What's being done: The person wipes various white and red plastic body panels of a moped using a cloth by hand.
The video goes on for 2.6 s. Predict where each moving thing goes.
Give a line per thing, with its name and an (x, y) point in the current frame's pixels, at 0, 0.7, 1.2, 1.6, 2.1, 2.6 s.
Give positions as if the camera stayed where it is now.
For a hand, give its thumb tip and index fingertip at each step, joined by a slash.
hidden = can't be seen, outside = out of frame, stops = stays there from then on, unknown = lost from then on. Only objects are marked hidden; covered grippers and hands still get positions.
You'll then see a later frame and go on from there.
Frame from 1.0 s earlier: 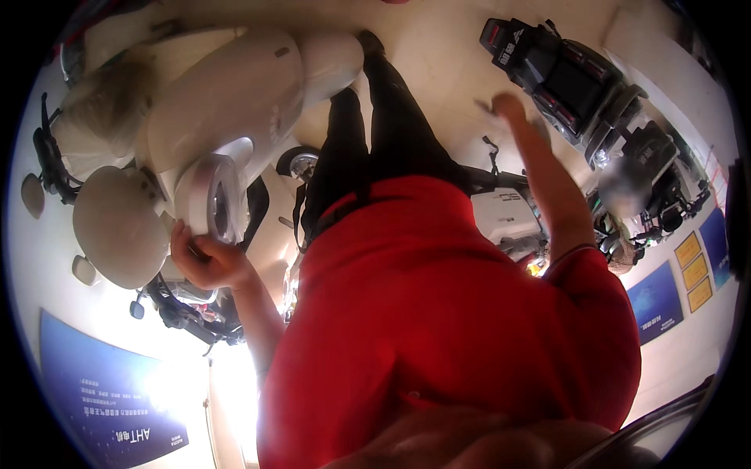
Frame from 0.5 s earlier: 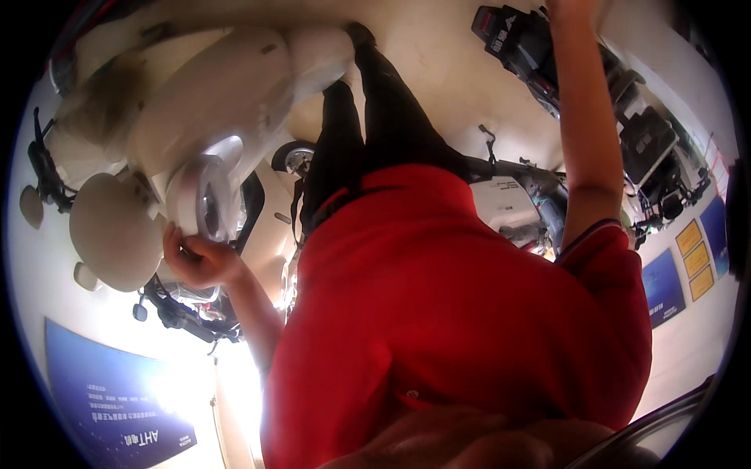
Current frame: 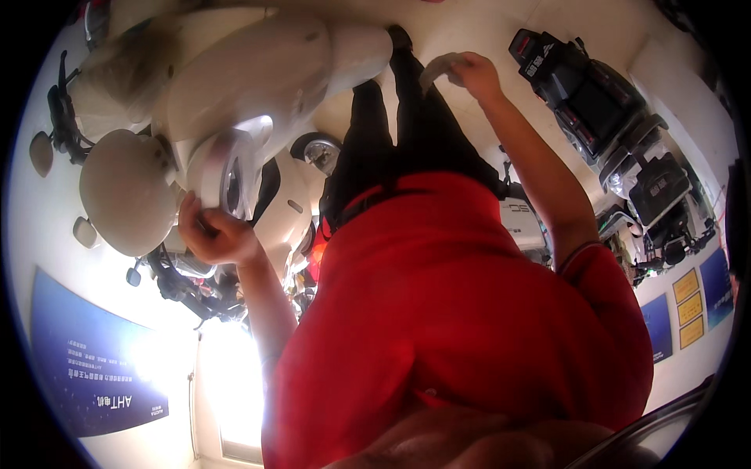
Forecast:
small grey-brown cloth: (437, 70) (360, 53) (359, 54) (378, 30) (348, 41) (395, 42)
left hand: (200, 215)/(194, 202) (202, 218)/(191, 205) (212, 225)/(188, 217) (205, 232)/(184, 226) (200, 247)/(183, 254) (199, 253)/(180, 256)
right hand: (450, 62)/(453, 60) (359, 74)/(356, 68) (337, 74)/(333, 56) (377, 32)/(378, 26) (350, 43)/(342, 37) (398, 40)/(401, 36)

